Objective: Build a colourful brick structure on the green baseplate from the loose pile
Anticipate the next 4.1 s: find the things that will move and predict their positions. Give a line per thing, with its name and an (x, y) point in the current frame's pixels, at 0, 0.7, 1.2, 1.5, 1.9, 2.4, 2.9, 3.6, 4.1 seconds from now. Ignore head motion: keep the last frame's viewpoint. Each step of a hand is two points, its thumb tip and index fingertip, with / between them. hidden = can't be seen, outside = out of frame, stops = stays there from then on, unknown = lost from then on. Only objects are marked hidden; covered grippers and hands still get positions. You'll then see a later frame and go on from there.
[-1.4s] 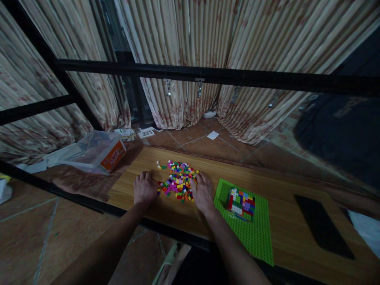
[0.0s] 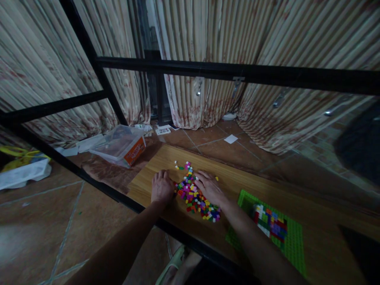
pile of loose colourful bricks: (195, 196) (198, 201) (198, 205) (200, 207) (199, 206) (197, 205) (195, 199) (201, 203) (201, 203)
left hand: (169, 179)/(170, 173) (169, 179)/(170, 173) (169, 179)/(170, 173) (169, 179)/(170, 173) (169, 179)/(170, 173) (170, 179)/(170, 173) (168, 180)/(170, 174) (163, 184)/(167, 179) (177, 207)/(179, 201)
right hand: (195, 181)/(192, 175) (208, 190)/(204, 183) (174, 168)/(174, 161) (178, 174)/(176, 172) (184, 175)/(181, 175) (170, 176)/(170, 178) (204, 200)/(197, 194) outside outside

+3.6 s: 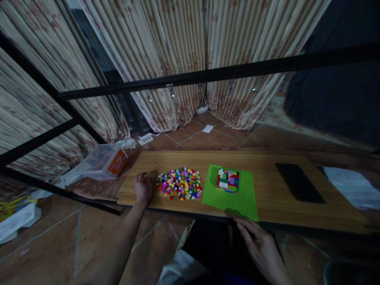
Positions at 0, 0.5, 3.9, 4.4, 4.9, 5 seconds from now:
left hand: (148, 179)/(150, 176) (161, 192)/(163, 187) (228, 180)/(229, 172) (198, 194)/(201, 187) (185, 191)/(188, 188) (185, 191)/(188, 188)
right hand: (240, 228)/(233, 221) (250, 257)/(242, 250) unknown

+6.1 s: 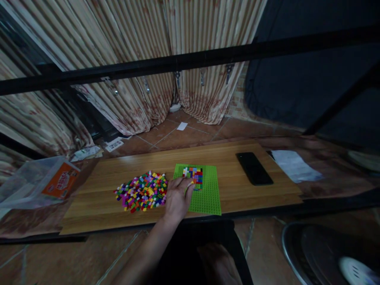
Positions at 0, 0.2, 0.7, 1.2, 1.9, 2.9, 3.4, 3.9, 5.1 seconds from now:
left hand: (194, 185)/(195, 181) (198, 184)/(199, 178) (198, 184)/(200, 178) (198, 181)/(200, 178) (198, 189)/(202, 182) (150, 197)/(155, 191) (168, 191)/(172, 185) (196, 186)/(199, 181) (200, 184)/(200, 183)

